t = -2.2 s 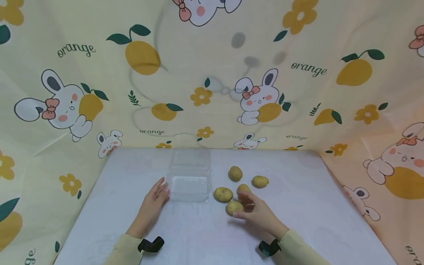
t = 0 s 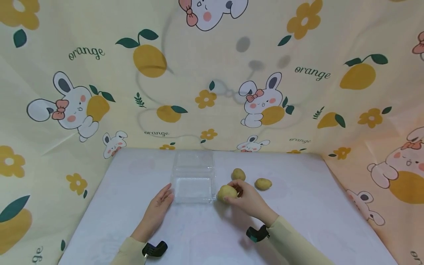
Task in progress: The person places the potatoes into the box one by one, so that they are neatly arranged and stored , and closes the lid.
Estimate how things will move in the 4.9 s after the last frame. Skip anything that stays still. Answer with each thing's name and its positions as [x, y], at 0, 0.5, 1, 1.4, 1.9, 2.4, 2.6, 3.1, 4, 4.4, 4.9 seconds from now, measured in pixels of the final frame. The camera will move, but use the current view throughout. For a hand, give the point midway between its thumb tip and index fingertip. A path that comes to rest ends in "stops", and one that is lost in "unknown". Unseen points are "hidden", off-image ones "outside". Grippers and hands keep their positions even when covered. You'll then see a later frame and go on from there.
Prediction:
yellow oval potato: [229, 193] [213, 183] [195, 181] [190, 183] [189, 186] [189, 186] [186, 184] [182, 182] stops
right hand: [230, 193] [215, 184] [196, 180] [192, 182] [192, 185] [194, 187] [191, 185] [187, 182] [202, 176] [219, 180] [229, 188]

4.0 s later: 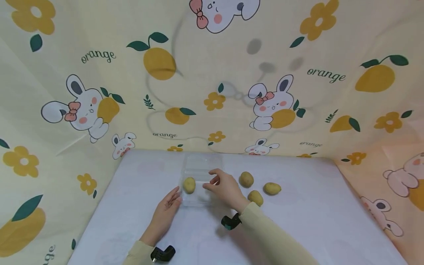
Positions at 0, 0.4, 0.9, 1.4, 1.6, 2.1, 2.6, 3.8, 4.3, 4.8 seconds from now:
long spotted yellow potato: [234, 200] [234, 200] [234, 200] [233, 200] [233, 200] [234, 200] [234, 200] [219, 185] [202, 190] [200, 192]
right hand: [210, 179] [227, 183] [237, 192] [237, 197] [236, 198] [237, 200] [236, 200] [222, 185] [205, 189] [202, 192]

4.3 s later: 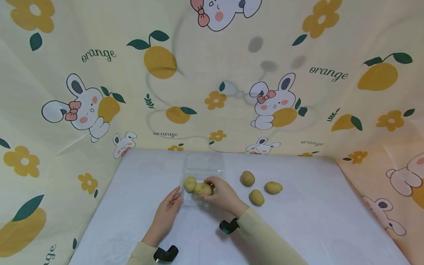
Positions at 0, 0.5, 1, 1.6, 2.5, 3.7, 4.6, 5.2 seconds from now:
long spotted yellow potato: [203, 189] [201, 191] [200, 194] [197, 194] [193, 195] stops
right hand: [206, 189] [204, 191] [205, 192] [203, 194] [209, 185] [258, 192] [260, 197] [258, 197]

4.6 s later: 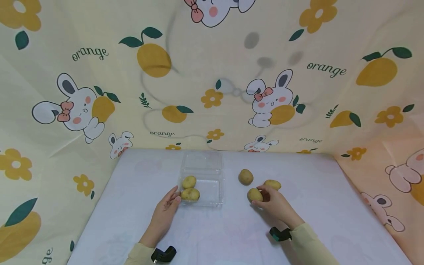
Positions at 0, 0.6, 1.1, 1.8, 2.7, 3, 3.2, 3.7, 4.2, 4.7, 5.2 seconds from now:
small yellow potato: [255, 195] [254, 196] [252, 193] [232, 182] [203, 182] [202, 182] [202, 182] [201, 184] stops
right hand: [258, 195] [256, 196] [254, 194] [234, 182] [205, 182] [205, 182] [205, 183] [205, 185] [206, 184] [212, 177] [224, 175]

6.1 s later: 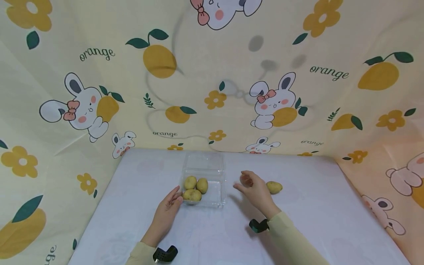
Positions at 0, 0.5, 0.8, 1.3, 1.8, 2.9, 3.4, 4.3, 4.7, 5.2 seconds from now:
round brownish potato: [246, 179] [246, 179] [247, 178] [247, 177] [247, 177] [244, 177] [244, 177] [213, 188] [208, 193] [208, 195]
right hand: [241, 178] [249, 175] [251, 174] [251, 174] [253, 175] [249, 176] [247, 176] [215, 189] [211, 194] [211, 194]

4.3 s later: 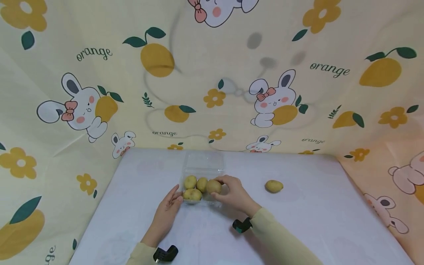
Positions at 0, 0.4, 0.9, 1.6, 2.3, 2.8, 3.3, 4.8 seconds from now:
round brownish potato: [213, 187] [208, 193] stops
right hand: [215, 188] [211, 193] [211, 193] [211, 191] [227, 181] [244, 179] [259, 180] [275, 183]

